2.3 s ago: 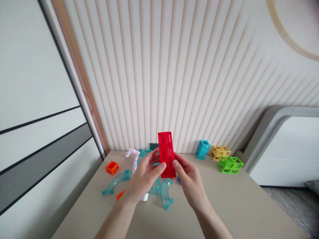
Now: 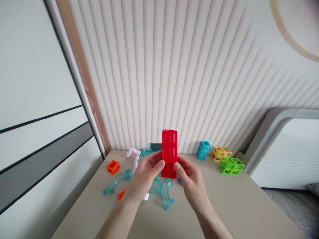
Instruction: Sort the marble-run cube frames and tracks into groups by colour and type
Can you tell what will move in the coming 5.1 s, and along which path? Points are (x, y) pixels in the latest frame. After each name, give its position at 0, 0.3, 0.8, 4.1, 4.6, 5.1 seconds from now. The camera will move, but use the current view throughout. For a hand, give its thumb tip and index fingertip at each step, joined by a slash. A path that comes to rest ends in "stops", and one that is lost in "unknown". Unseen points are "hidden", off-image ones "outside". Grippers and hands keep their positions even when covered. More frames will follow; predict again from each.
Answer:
red cube-frame tower: (169, 154) (169, 154) (170, 155) (210, 162) stops
right hand: (175, 163)/(169, 154) (176, 162)/(169, 153) (175, 162)/(169, 155) (207, 172)/(211, 168) (207, 172)/(215, 166) (194, 179)/(193, 169)

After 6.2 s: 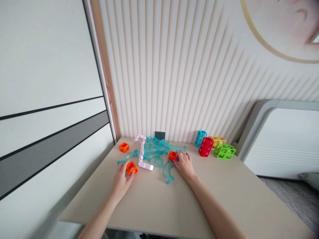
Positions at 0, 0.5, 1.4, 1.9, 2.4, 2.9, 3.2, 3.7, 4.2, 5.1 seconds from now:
orange cube frame: (132, 169) (172, 166) (172, 167) (170, 166) (166, 163) (168, 164) (168, 164) (167, 163) (168, 163) (170, 162)
orange cube frame: (172, 156) (173, 155) (178, 152) (181, 150) (172, 156) (169, 154) (169, 155) (168, 154) (169, 154) (172, 153)
left hand: (132, 170)/(130, 160) (172, 167)/(173, 158) (173, 169)/(174, 160) (171, 167)/(170, 156) (166, 159)/(167, 152) (166, 158)/(167, 153) (166, 159)/(166, 154) (165, 159)/(165, 153) (165, 159)/(166, 153) (134, 141)/(133, 138)
right hand: (176, 159)/(175, 157) (176, 158)/(173, 150) (182, 152)/(179, 154) (185, 150)/(181, 152) (177, 155)/(172, 150) (173, 159)/(171, 150) (172, 159)/(168, 154) (173, 160)/(172, 149) (172, 160)/(170, 152) (172, 161)/(173, 155)

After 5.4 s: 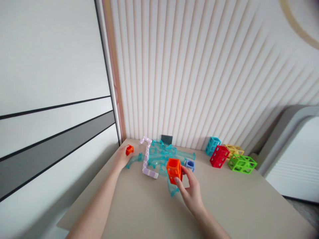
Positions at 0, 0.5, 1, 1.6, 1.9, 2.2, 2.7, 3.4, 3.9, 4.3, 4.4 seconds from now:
orange cube frame: (174, 177) (172, 180) (174, 184) (172, 193) (172, 192) (172, 191) (172, 191) (173, 180) stops
orange cube frame: (173, 166) (171, 168) (171, 170) (173, 179) (174, 178) (174, 177) (174, 178) (171, 166) (175, 166) stops
orange cube frame: (130, 150) (137, 143) (168, 158) (174, 165) (175, 165) (175, 164) (175, 164) (169, 154) (176, 153) stops
left hand: (132, 153)/(131, 148) (137, 144)/(134, 141) (165, 160)/(163, 152) (171, 170)/(174, 164) (173, 171)/(175, 165) (173, 171)/(175, 165) (173, 171)/(175, 166) (171, 169)/(170, 161) (173, 172)/(174, 165) stops
right hand: (176, 177)/(178, 167) (174, 178)/(174, 169) (176, 174)/(171, 171) (179, 171)/(174, 168) (178, 172)/(173, 171) (178, 173)/(174, 169) (177, 173)/(174, 169) (176, 173)/(171, 167) (180, 171)/(174, 167) (178, 172)/(174, 166) (178, 173)/(174, 166)

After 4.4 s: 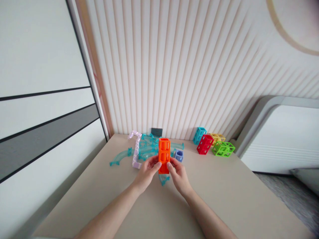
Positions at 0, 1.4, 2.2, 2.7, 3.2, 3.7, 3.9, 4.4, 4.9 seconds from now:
orange cube frame: (164, 168) (166, 169) (169, 165) (212, 161) (209, 160) stops
orange cube frame: (164, 156) (165, 158) (169, 158) (215, 155) (212, 155) stops
orange cube frame: (164, 144) (165, 146) (169, 149) (219, 149) (215, 149) stops
periwinkle blue cube frame: (179, 155) (179, 155) (179, 155) (179, 155) (179, 155) (179, 155) (179, 155) (183, 157) (187, 159)
left hand: (162, 162)/(163, 157) (163, 163)/(163, 157) (162, 164)/(164, 158) (166, 171)/(168, 172) (165, 172)/(168, 173) (166, 175)/(169, 175) (166, 177)/(170, 178) stops
right hand: (167, 162)/(163, 157) (201, 149)/(209, 148) (169, 169)/(172, 159) (208, 161)/(213, 159) (206, 161)/(211, 158) (205, 160)/(206, 153) (182, 159)/(182, 150) (188, 157)/(184, 153) (191, 156)/(188, 157)

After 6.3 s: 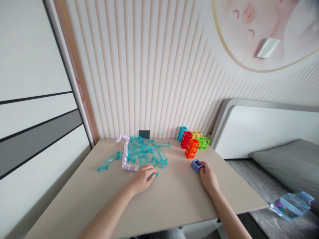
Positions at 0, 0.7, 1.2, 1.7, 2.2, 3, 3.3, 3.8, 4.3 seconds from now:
translucent teal straight track: (157, 155) (157, 155) (164, 151) (169, 148) (171, 149) (157, 159) (157, 163) (153, 155) (155, 159)
left hand: (154, 174)/(157, 175) (156, 180)/(157, 175) (155, 181)/(155, 178) (153, 175)/(157, 172) (153, 172)/(157, 169) (151, 165)/(146, 150) (152, 167)/(151, 153) (146, 159)/(144, 151) (146, 159)/(142, 150)
right hand: (202, 168)/(198, 164) (160, 159)/(159, 153) (168, 154)/(165, 151) (172, 150)/(170, 145) (175, 147)/(176, 145) (164, 155)/(161, 152) (162, 158)/(159, 155) (164, 161)/(165, 155) (167, 153)/(167, 147)

